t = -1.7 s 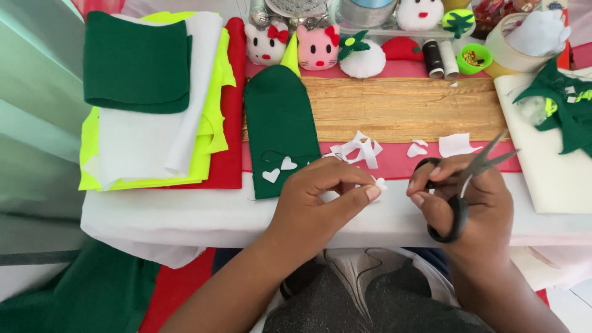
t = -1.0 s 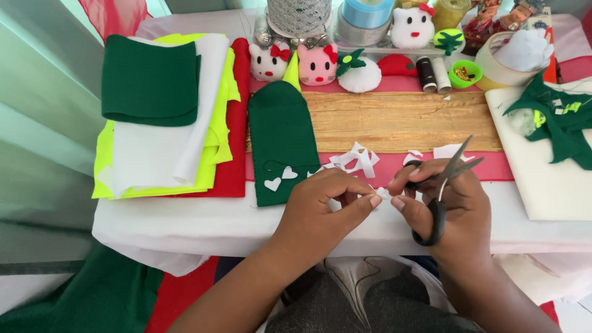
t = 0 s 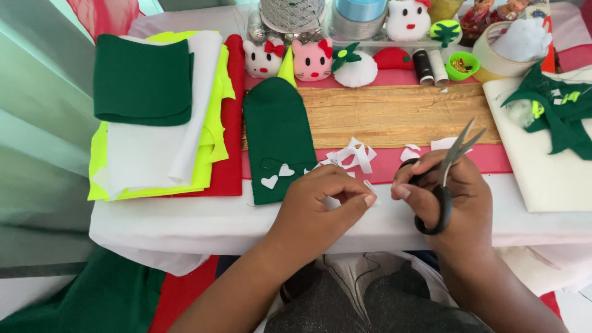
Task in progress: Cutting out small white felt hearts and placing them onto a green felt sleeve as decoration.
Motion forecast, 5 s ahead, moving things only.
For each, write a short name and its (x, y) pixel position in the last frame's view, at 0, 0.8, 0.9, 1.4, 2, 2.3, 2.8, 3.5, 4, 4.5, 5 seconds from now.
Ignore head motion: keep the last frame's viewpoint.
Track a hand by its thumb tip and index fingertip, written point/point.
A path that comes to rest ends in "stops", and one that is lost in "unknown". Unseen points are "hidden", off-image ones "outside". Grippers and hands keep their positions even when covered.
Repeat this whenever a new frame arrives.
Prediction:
black-handled scissors: (442, 174) (438, 182) (436, 182) (432, 182) (430, 182) (431, 184) (454, 186) (489, 192) (479, 188) (471, 184) (439, 182)
tiny white felt heart: (369, 186) (272, 149) (272, 149) (267, 154) (272, 150) stops
left hand: (371, 199)/(373, 200) (255, 147)/(264, 159) (253, 152)/(257, 136) (254, 155)/(263, 145) (247, 158)/(267, 152) (248, 155)/(264, 146) (293, 171)/(299, 161) (310, 172)/(310, 168) (349, 175)/(377, 162) (373, 182)/(370, 180) (373, 192)/(364, 192)
right hand: (396, 190)/(419, 174) (394, 198)/(410, 176) (394, 198)/(409, 179) (389, 199)/(404, 179) (387, 200)/(400, 182) (389, 201)/(402, 183) (407, 202)/(425, 184) (443, 199)/(459, 181) (434, 197)/(448, 180) (423, 190)/(440, 177) (393, 190)/(411, 173)

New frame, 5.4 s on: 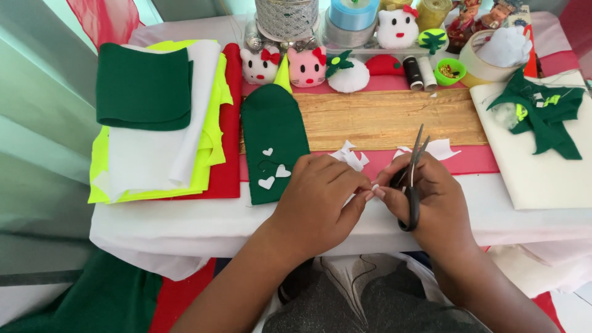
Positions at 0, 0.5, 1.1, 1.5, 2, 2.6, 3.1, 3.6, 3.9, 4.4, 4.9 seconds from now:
black-handled scissors: (411, 179) (436, 174) (447, 171) (420, 182) (422, 185) (420, 189) (416, 190) (413, 189) (406, 191) (442, 193) (421, 193)
white felt scraps: (350, 155) (350, 155) (350, 155) (350, 155) (350, 155) (350, 155) (350, 155) (350, 155) (349, 157) (356, 159) (362, 161)
left hand: (367, 193)/(364, 193) (369, 197)/(374, 189) (362, 186)/(357, 192) (356, 178)/(354, 187) (289, 109)/(280, 135) (269, 117)/(280, 123) (307, 173)/(303, 169) (314, 170)/(305, 178) (316, 150)/(317, 162) (410, 143)/(407, 160) (287, 147)/(306, 145)
right hand: (374, 191)/(388, 177) (393, 184)/(412, 171) (399, 180)/(424, 167) (388, 191)/(401, 178) (384, 196)/(398, 182) (381, 200)/(396, 185) (378, 200)/(392, 186) (376, 200)/(389, 187) (373, 200)/(384, 187) (397, 196)/(418, 175) (381, 199)/(400, 180)

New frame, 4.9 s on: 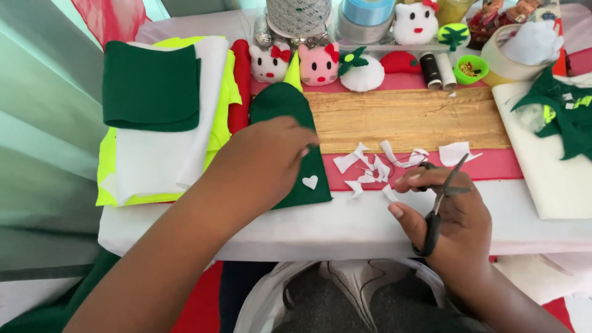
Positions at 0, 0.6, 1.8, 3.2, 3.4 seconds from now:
black-handled scissors: (438, 200) (425, 200) (448, 213) (468, 150) (477, 139)
green felt sleeve: (287, 111) (287, 111) (295, 148) (345, 117) (358, 145)
tiny white felt heart: (278, 156) (278, 156) (278, 156) (340, 136) (352, 163)
white felt heart: (278, 191) (278, 191) (278, 191) (345, 186) (349, 209)
white felt heart: (310, 182) (310, 182) (310, 182) (382, 170) (384, 199)
white felt heart: (294, 136) (294, 136) (294, 136) (354, 104) (367, 135)
left hand: (296, 149)/(316, 146) (259, 175)/(269, 175) (271, 165)/(269, 135) (320, 153)/(322, 100) (328, 172)/(342, 135)
right hand: (395, 205)/(416, 185) (388, 205)/(403, 188) (399, 212)/(428, 186) (441, 179)/(494, 105) (465, 165)/(510, 107)

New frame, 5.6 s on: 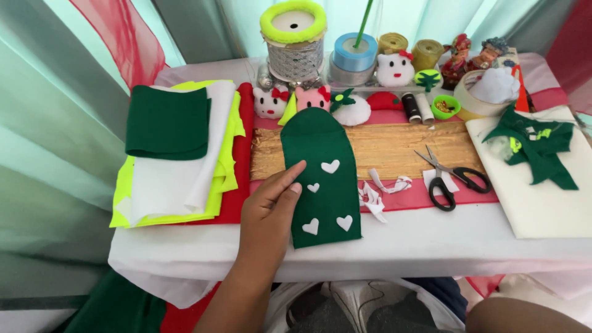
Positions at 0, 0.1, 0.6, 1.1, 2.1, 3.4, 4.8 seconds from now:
green felt sleeve: (322, 178) (323, 176) (304, 177) (317, 188) (319, 190) (315, 188) (314, 190)
tiny white felt heart: (313, 188) (314, 186) (300, 189) (312, 194) (314, 193) (312, 192) (304, 193)
white felt heart: (344, 223) (345, 221) (332, 219) (346, 224) (348, 224) (345, 221) (339, 217)
white felt heart: (330, 166) (331, 165) (313, 167) (324, 171) (325, 172) (321, 170) (314, 176)
white felt scraps: (379, 191) (379, 191) (361, 192) (358, 182) (360, 180) (361, 186) (393, 211)
left hand: (294, 185)/(302, 159) (300, 186)/(304, 161) (289, 188)/(297, 170) (298, 191)/(314, 174) (300, 189)/(315, 175) (298, 190)/(314, 175) (314, 196)/(325, 182)
right hand: (539, 277)/(530, 275) (444, 278)/(446, 275) (373, 186)/(373, 182) (366, 197)/(367, 189) (370, 197)/(369, 190) (376, 197)/(377, 193) (406, 178)/(413, 167)

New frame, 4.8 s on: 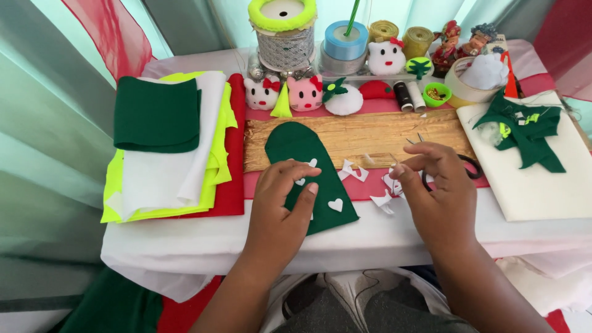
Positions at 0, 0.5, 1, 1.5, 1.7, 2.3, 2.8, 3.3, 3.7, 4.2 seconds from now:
sewing needle with thread: (395, 161) (381, 181) (366, 203) (332, 180) (318, 178) (277, 171) (259, 166) (238, 167) (224, 171) (290, 168)
left hand: (310, 184)/(321, 171) (352, 214)/(352, 186) (349, 213)/(350, 212) (321, 190)/(328, 187) (314, 188)/(321, 184) (290, 179)/(292, 178) (276, 176)/(277, 173) (254, 172)/(255, 170) (241, 174)/(244, 171) (301, 189)/(306, 186)
right hand: (401, 164)/(408, 153) (366, 214)/(368, 199) (367, 216)/(366, 196) (361, 190)/(362, 196) (388, 176)/(380, 186) (463, 152)/(456, 159) (494, 155)/(489, 165) (491, 147)/(494, 153) (446, 157)/(453, 162) (524, 156)/(520, 164)

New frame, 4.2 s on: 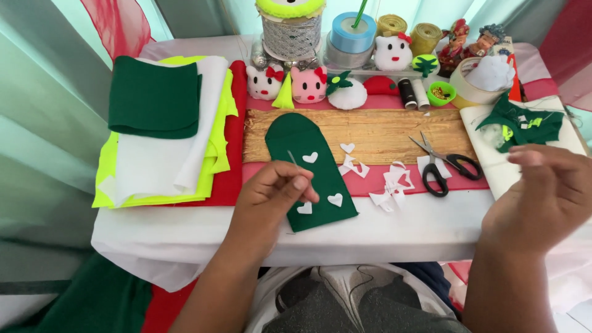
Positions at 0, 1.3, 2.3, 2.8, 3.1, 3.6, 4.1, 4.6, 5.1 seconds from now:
green felt sleeve: (311, 169) (318, 171) (326, 167) (319, 168) (318, 169) (315, 170) (319, 168) (320, 166) (324, 172)
tiny white felt heart: hidden (314, 175) (324, 165) (320, 162) (321, 163) (320, 164) (319, 164) (321, 165) (326, 169)
white felt heart: (305, 208) (327, 206) (330, 200) (327, 196) (326, 200) (331, 191) (333, 190) (333, 196) (331, 199)
white felt heart: (335, 199) hidden (349, 205) hidden hidden hidden hidden hidden hidden
white felt heart: (310, 157) (319, 155) (329, 152) (324, 151) (323, 151) (316, 150) (324, 152) (326, 151) (330, 155)
sewing needle with thread: (293, 159) hidden hidden (341, 189) (335, 199) (338, 192) (338, 191) (339, 190) (337, 204)
left hand: (303, 180)/(308, 178) (315, 201)/(299, 161) (320, 192)/(320, 162) (314, 187)/(317, 163) (314, 187)/(317, 164) (312, 188)/(318, 163) (315, 198)/(328, 175) (329, 188)/(329, 188) (317, 194)/(327, 173)
right hand: (530, 158)/(525, 166) (341, 203)/(340, 202) (354, 194)/(349, 193) (351, 189)/(341, 188) (343, 199)/(338, 195) (351, 201)/(342, 195) (349, 198)/(342, 197) (350, 198)/(342, 194) (345, 201)/(340, 202)

